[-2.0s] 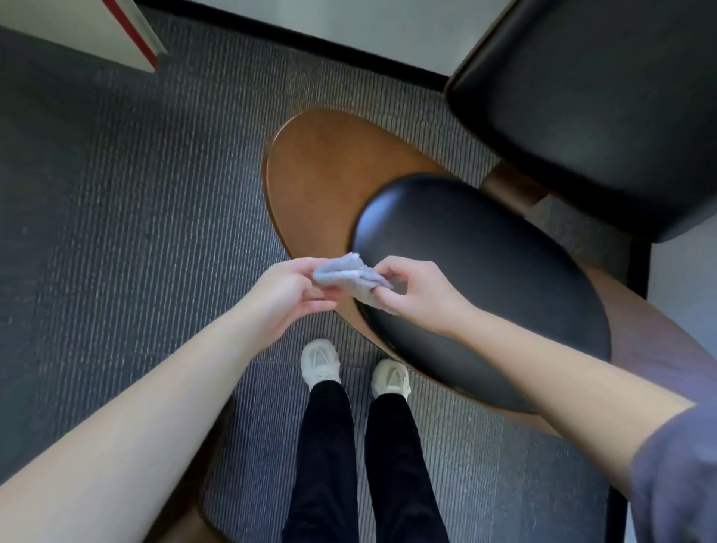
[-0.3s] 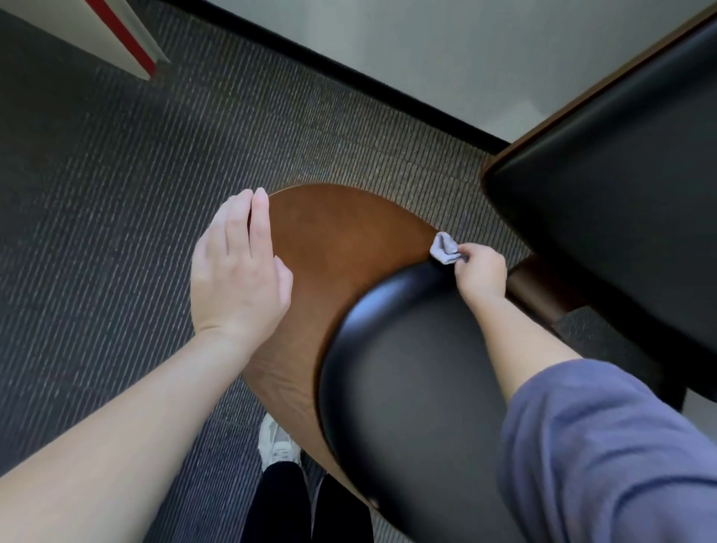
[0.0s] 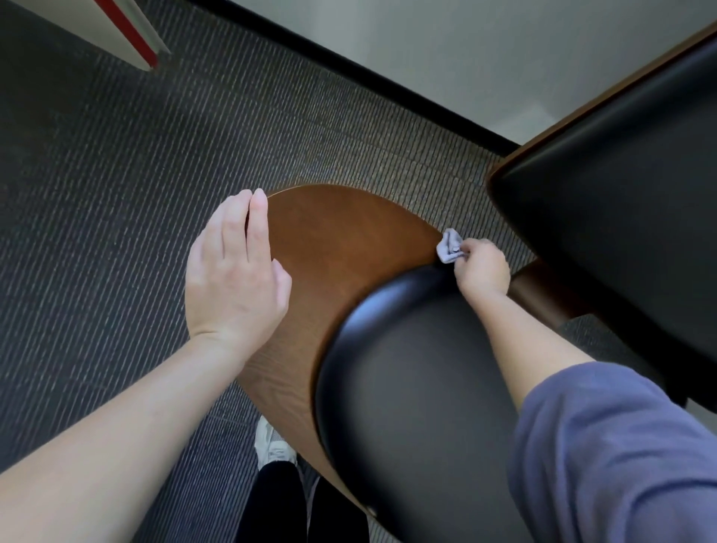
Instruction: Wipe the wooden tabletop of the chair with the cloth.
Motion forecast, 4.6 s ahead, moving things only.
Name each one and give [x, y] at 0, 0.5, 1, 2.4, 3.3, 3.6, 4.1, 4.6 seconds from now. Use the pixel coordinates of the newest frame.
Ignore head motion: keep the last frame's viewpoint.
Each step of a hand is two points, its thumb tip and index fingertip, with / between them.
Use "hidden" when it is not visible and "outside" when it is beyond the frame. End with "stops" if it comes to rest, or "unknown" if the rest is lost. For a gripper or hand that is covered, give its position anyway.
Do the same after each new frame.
small light blue-gray cloth: [449, 246] [424, 228] [392, 211] [271, 212] [239, 252] [244, 236] [236, 321] [246, 347]
left hand: [267, 256]/[245, 194] [265, 255]/[242, 192] [266, 258]/[244, 194] [231, 237]/[248, 237] [215, 256]/[237, 257] [213, 263]/[230, 249] [200, 275]/[224, 265] [219, 303]/[221, 289]
right hand: [469, 257]/[462, 255] [436, 239]/[431, 236] [407, 228]/[398, 216] [286, 238]/[274, 225] [254, 271]/[243, 247] [261, 259]/[249, 236] [251, 334]/[235, 315] [261, 368]/[247, 344]

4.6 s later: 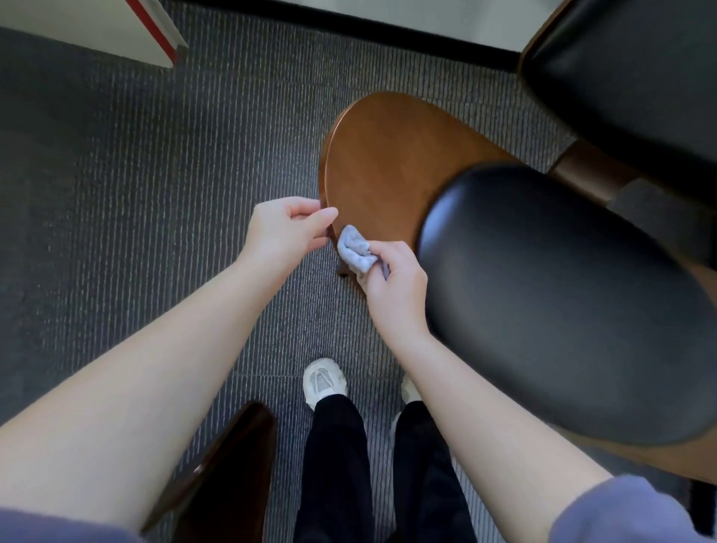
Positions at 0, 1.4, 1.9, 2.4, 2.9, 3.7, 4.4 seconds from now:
small light blue-gray cloth: [357, 251] [446, 385] [450, 360] [431, 354] [449, 372] [453, 248] [499, 138]
left hand: [331, 211]/[324, 206] [336, 242]/[336, 255] [337, 240]/[334, 249] [337, 239]/[335, 247] [337, 238]/[334, 249] [329, 188]/[322, 175] [322, 120]/[330, 145]
right hand: [375, 265]/[358, 248] [466, 392]/[452, 383] [472, 372]/[457, 360] [450, 362]/[437, 356] [466, 375]/[464, 368] [465, 251]/[461, 248] [524, 140]/[509, 132]

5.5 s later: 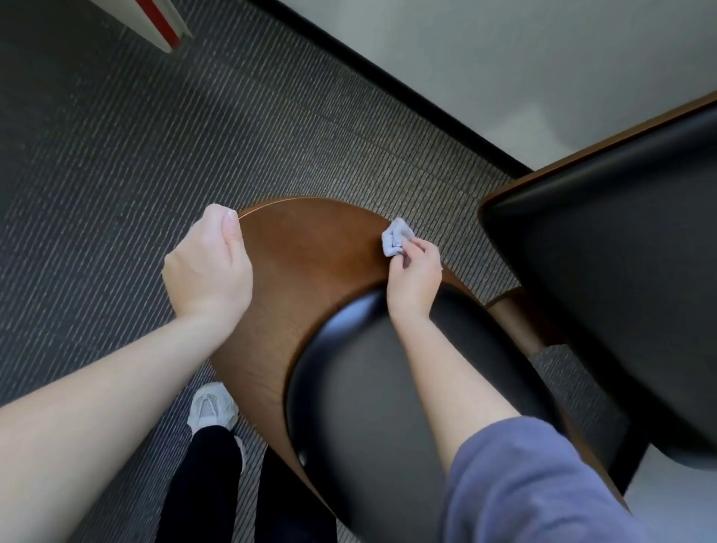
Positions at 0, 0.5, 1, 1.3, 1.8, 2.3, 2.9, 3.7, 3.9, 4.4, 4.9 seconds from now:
small light blue-gray cloth: [397, 237] [377, 218] [320, 215] [302, 222] [281, 221] [258, 251] [233, 311] [236, 358] [235, 340] [252, 382] [273, 452]
left hand: [220, 213]/[228, 230] [228, 217]/[248, 221] [215, 245]/[229, 228] [217, 241]/[224, 227] [216, 237]/[228, 228] [202, 268]/[216, 244] [200, 284]/[209, 266] [200, 276]/[209, 269] [198, 276]/[210, 271] [199, 274]/[212, 282] [196, 276]/[212, 286]
right hand: [403, 253]/[403, 241] [384, 231]/[378, 223] [329, 228]/[317, 222] [307, 236]/[302, 226] [283, 227]/[286, 222] [261, 255]/[259, 255] [237, 316]/[232, 316] [240, 366]/[233, 361] [238, 349]/[233, 346] [257, 392]/[249, 390] [278, 459]/[270, 458]

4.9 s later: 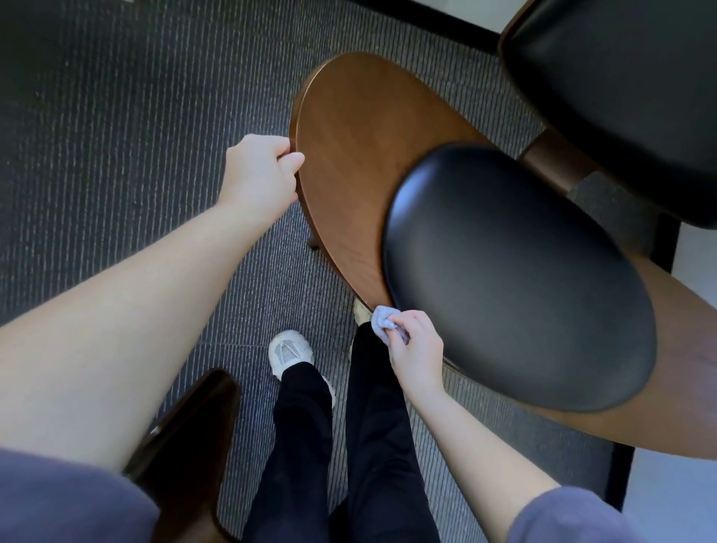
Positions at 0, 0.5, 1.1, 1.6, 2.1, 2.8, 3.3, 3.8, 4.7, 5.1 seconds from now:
small light blue-gray cloth: [387, 324] [340, 212] [367, 97] [423, 85] [465, 123] [383, 116] [377, 91] [346, 206] [356, 243] [388, 158]
left hand: [290, 150]/[301, 164] [289, 156]/[294, 172] [311, 96]/[301, 90] [314, 76]/[307, 104] [316, 78]/[306, 104] [316, 78]/[308, 103] [313, 75]/[310, 101] [313, 74]/[312, 102] [313, 72]/[308, 97] [317, 75]/[306, 98]
right hand: [393, 329]/[386, 329] [348, 218]/[341, 218] [374, 101]/[367, 101] [430, 87]/[425, 88] [476, 127]/[469, 123] [392, 123]/[384, 114] [386, 102]/[379, 94] [363, 213]/[349, 206] [373, 250]/[358, 246] [404, 167]/[388, 165]

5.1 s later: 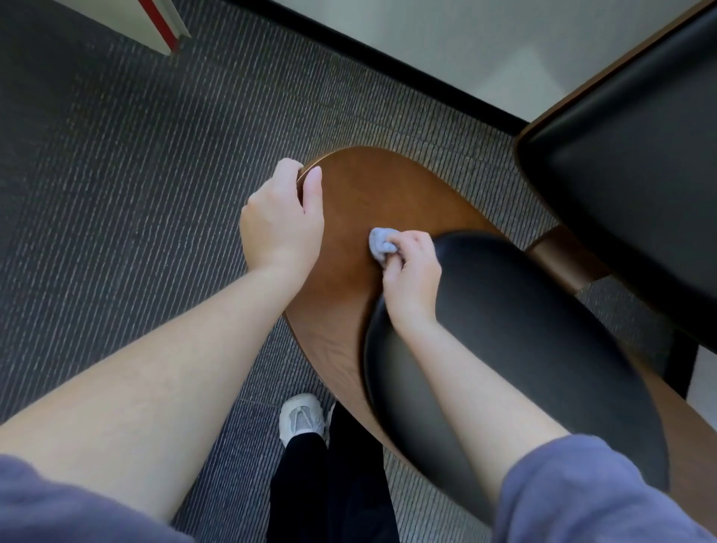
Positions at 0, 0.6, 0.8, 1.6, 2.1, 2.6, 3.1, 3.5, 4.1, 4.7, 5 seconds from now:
small light blue-gray cloth: [383, 244] [472, 208] [452, 195] [357, 331] [398, 310] [422, 253] [501, 234] [489, 234] [412, 263] [373, 362] [387, 401]
left hand: [310, 166]/[300, 182] [310, 167]/[299, 181] [309, 165]/[298, 180] [300, 186]/[288, 175] [333, 331]/[330, 254] [365, 367]/[372, 274] [367, 369]/[372, 271] [370, 369]/[375, 271] [367, 371]/[367, 280] [348, 380]/[360, 286] [349, 380]/[361, 288]
right hand: [399, 255]/[382, 252] [476, 207]/[472, 211] [457, 198]/[451, 195] [358, 359]/[350, 367] [412, 330]/[394, 333] [436, 260]/[422, 256] [507, 239]/[494, 238] [500, 235]/[482, 238] [426, 265]/[422, 267] [391, 365]/[376, 367] [408, 403]/[395, 414]

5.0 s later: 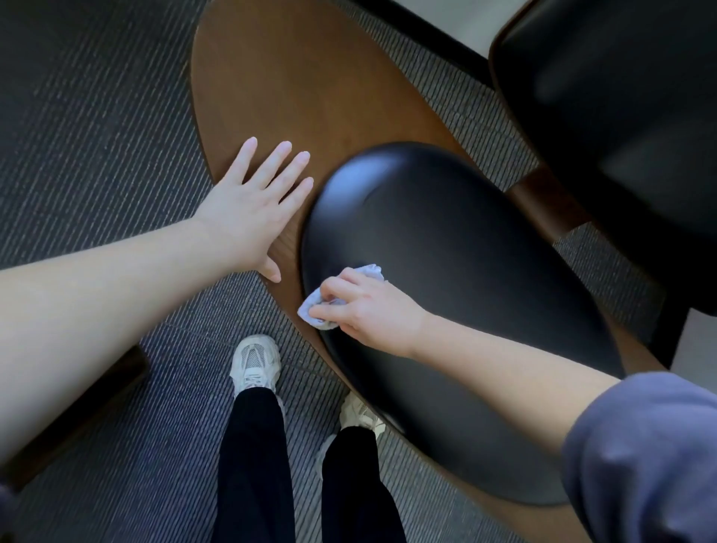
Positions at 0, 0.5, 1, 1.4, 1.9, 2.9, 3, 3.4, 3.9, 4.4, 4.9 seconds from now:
small light blue-gray cloth: [325, 302] [354, 322] [372, 208] [372, 207] [413, 176] [478, 176] [495, 185] [445, 172] [356, 283] [379, 259] [476, 184]
left hand: [285, 273]/[306, 168] [324, 283]/[344, 163] [329, 283]/[341, 159] [331, 281]/[339, 158] [330, 281]/[342, 157] [328, 285]/[341, 158] [328, 285]/[342, 157] [326, 287]/[341, 159] [327, 286]/[342, 161] [325, 286]/[349, 164] [341, 291]/[381, 170]
right hand: [348, 307]/[333, 317] [373, 324]/[352, 331] [384, 220]/[371, 205] [382, 221]/[369, 207] [418, 193]/[411, 177] [483, 185]/[476, 176] [502, 191]/[497, 183] [453, 185]/[446, 178] [372, 290]/[355, 277] [391, 269]/[377, 260] [484, 192]/[479, 180]

